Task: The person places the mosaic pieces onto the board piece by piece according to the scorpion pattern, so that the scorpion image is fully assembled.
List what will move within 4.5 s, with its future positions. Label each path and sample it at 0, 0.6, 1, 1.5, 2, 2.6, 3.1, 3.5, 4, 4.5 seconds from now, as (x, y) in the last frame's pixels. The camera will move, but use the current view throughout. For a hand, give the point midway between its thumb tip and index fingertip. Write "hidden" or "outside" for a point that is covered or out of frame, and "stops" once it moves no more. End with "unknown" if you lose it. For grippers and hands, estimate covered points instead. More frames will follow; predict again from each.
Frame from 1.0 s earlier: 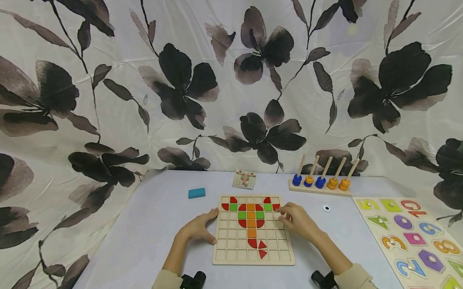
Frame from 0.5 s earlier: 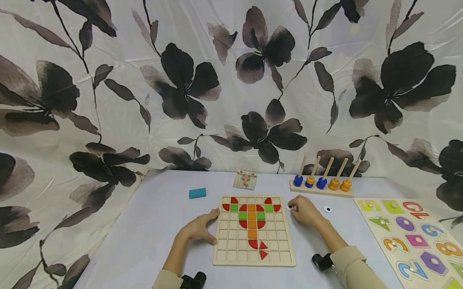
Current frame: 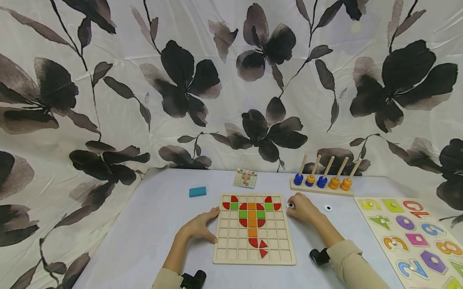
white round eye piece with black pupil: (291, 206) (256, 193) (243, 196) stops
white round eye piece with black pupil: (328, 208) (328, 208) (328, 208) (328, 208) (328, 208) (328, 208) (328, 208) (317, 204) (269, 197) (259, 197)
right hand: (281, 205) (246, 194) (234, 197) (234, 198) (238, 196) (300, 195) (317, 207) (307, 203) (261, 196) (250, 197)

